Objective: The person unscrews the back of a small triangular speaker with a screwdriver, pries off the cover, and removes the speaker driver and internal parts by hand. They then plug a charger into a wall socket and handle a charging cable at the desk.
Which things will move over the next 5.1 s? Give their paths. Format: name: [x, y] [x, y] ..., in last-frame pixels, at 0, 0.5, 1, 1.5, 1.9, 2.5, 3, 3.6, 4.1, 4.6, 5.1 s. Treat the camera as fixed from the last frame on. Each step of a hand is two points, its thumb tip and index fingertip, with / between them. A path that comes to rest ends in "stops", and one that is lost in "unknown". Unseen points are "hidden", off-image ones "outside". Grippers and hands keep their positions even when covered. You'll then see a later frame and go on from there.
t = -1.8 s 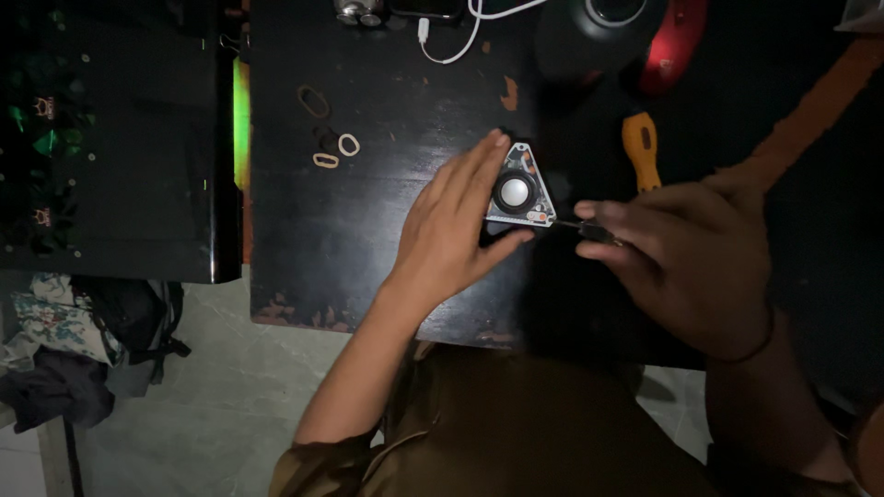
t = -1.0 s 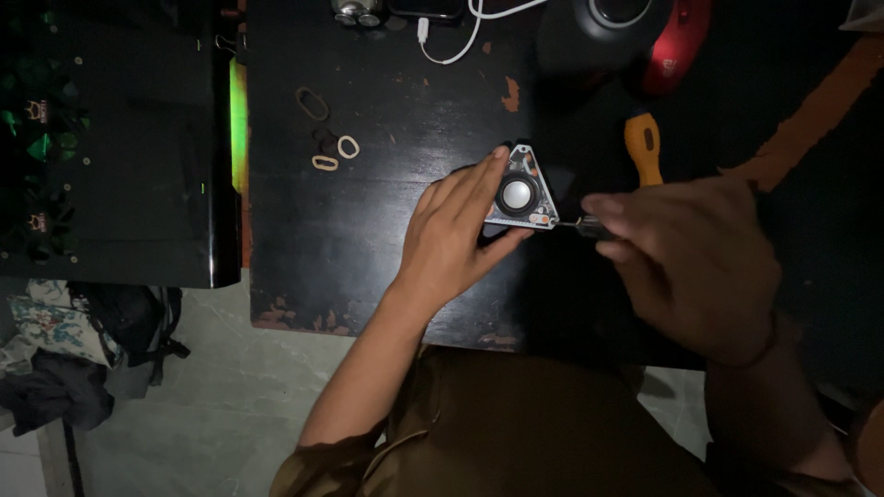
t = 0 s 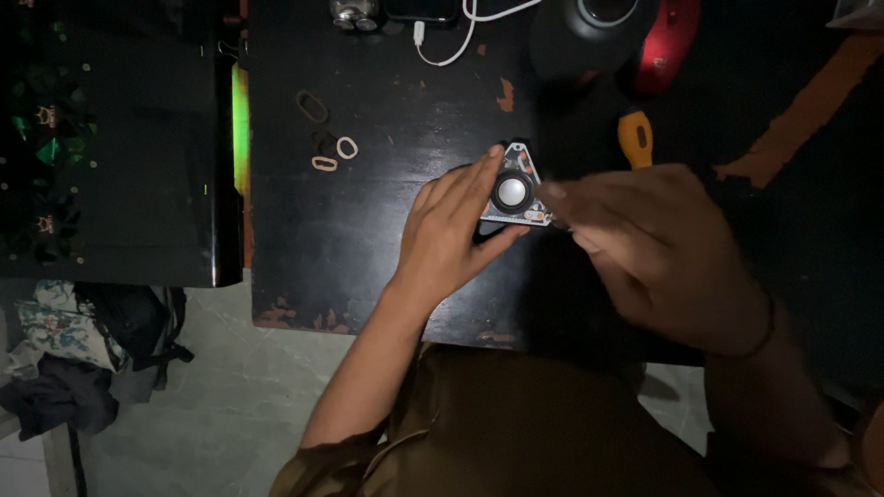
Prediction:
right hand: [577, 240]/[558, 216] [574, 235]/[559, 208] [568, 237]/[549, 205] [565, 239]/[541, 209] [546, 258]/[543, 219] [563, 240]/[558, 208] [566, 239]/[552, 225] [562, 249]/[565, 217] [572, 244]/[560, 219] [570, 239]/[563, 218] [584, 233]/[573, 224]

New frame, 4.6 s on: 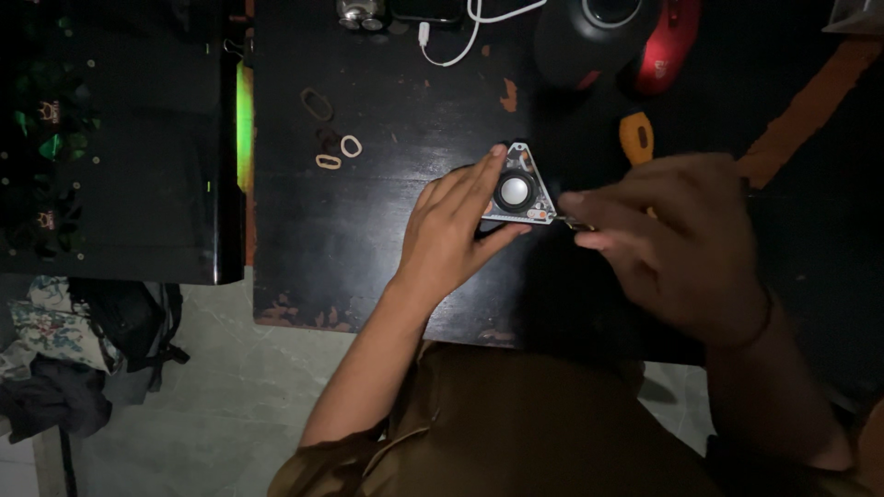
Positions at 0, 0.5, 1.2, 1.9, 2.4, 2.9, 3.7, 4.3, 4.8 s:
triangular orange speaker: [515, 189] [514, 188] [514, 187] [515, 185] [515, 186] [515, 187] [512, 188] [516, 176] [517, 169]
small black screwdriver: [580, 224] [573, 217] [576, 221] [580, 211] [582, 216] [594, 208] [739, 127] [706, 134] [717, 133]
left hand: [524, 232]/[500, 148] [524, 231]/[499, 147] [524, 229]/[499, 144] [524, 228]/[501, 142] [525, 229]/[500, 144] [525, 229]/[501, 146] [524, 233]/[498, 145] [524, 218]/[497, 132] [523, 214]/[497, 122]
right hand: [581, 232]/[575, 211] [594, 226]/[584, 217] [593, 232]/[583, 222] [609, 217]/[590, 213] [603, 224]/[591, 204] [598, 219]/[605, 181] [725, 156]/[762, 104] [692, 151]/[717, 119] [692, 147]/[715, 105]

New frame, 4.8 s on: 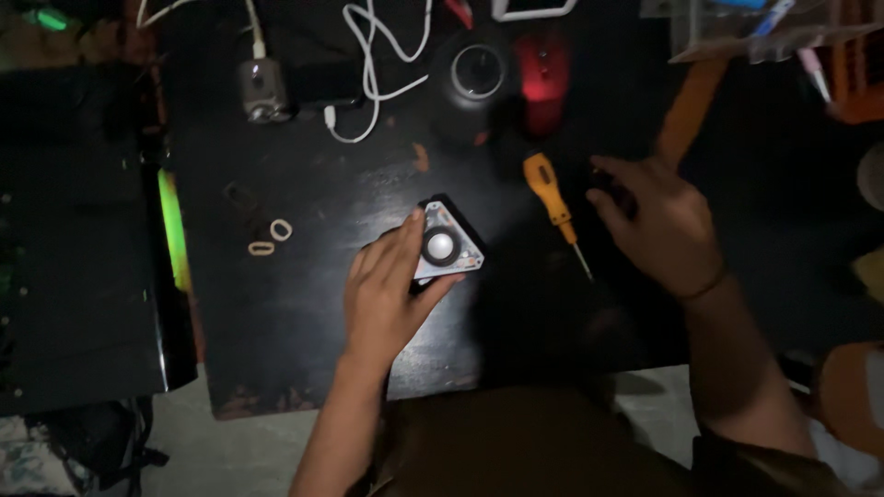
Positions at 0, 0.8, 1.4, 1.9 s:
triangular orange speaker: [443, 243] [470, 201] [469, 192] [475, 186]
small black screwdriver: [608, 181] outside outside outside
left hand: [459, 279]/[414, 208] [473, 237]/[443, 169] [470, 231]/[444, 157] [481, 224]/[451, 152]
right hand: [592, 194]/[600, 157] outside outside outside

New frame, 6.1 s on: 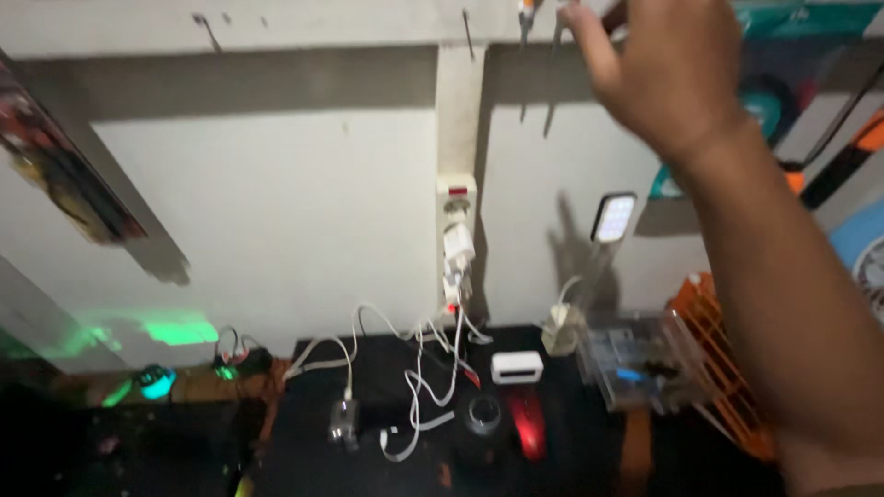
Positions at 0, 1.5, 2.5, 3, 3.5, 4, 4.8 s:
triangular orange speaker: hidden outside outside [622, 464] [625, 466] [620, 465] [612, 463]
clear plastic toolbox: [644, 362] [644, 362] [644, 362] [644, 362] [644, 362] [726, 352] [704, 343]
left hand: outside/[448, 439] outside outside/[630, 464] [640, 464]/[635, 414] [663, 425]/[661, 397] [675, 403]/[680, 401] [670, 421]/[672, 401]

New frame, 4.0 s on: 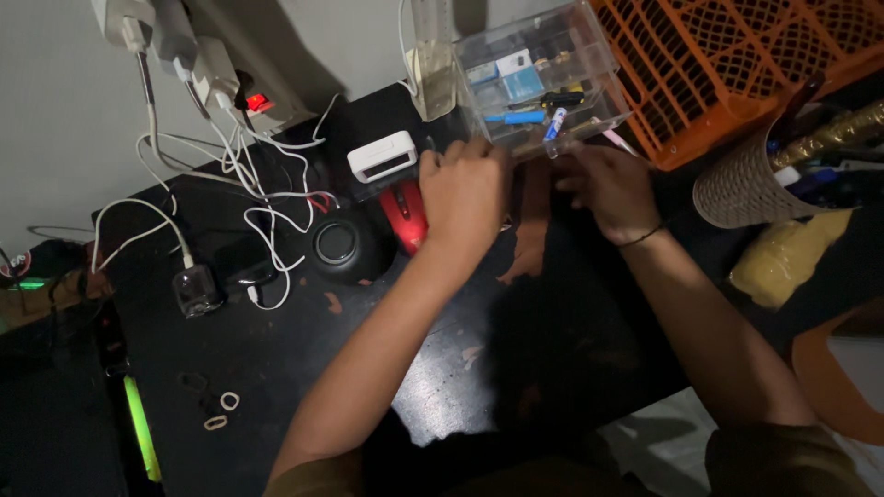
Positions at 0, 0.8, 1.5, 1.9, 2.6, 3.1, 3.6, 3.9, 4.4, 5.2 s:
clear plastic toolbox: [539, 86] [534, 69] [530, 76] [490, 91] stops
left hand: [496, 167]/[502, 161] [476, 203]/[477, 176] [397, 321]/[393, 299] [335, 390]/[321, 371] [363, 444]/[326, 396] [361, 428]/[324, 380] [344, 434]/[314, 386] [277, 408]/[246, 371] [127, 350]/[80, 346] [108, 313]/[59, 331]
right hand: [561, 116]/[544, 130] [539, 68]/[522, 89] [527, 82]/[513, 97] [517, 182]/[509, 189] [391, 422]/[378, 391] [375, 411]/[363, 378] [364, 410]/[351, 375] [281, 390]/[279, 356] outside/[54, 114] outside

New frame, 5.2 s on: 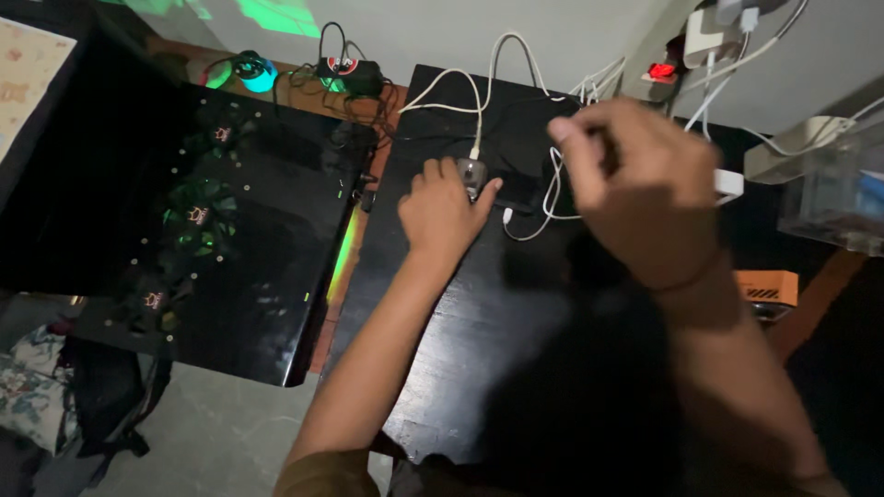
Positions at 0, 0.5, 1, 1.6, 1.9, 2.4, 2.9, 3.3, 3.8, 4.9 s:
small silver electric shaver: [471, 178] [457, 182] [452, 197] [463, 225] [454, 230] [457, 236] [535, 307] [610, 333] [665, 336] [689, 324]
off-white charging cable: [456, 70] [456, 70] [444, 71] [449, 46] [437, 78] [440, 92] stops
left hand: [503, 176]/[453, 162] [473, 182]/[427, 163] [460, 202]/[412, 171] [466, 237]/[422, 207] [464, 245]/[422, 225] [479, 259]/[434, 235] [553, 356]/[543, 287] [654, 384]/[647, 317] [705, 368]/[710, 331] [731, 354]/[731, 325]
right hand: [560, 130]/[583, 132] [446, 139]/[457, 159] [402, 151]/[411, 179] [406, 115]/[409, 145] [403, 172]/[427, 192] [449, 247]/[452, 239] [574, 321]/[561, 294] [668, 373]/[672, 322] [735, 378]/[753, 310] [753, 363]/[788, 335]

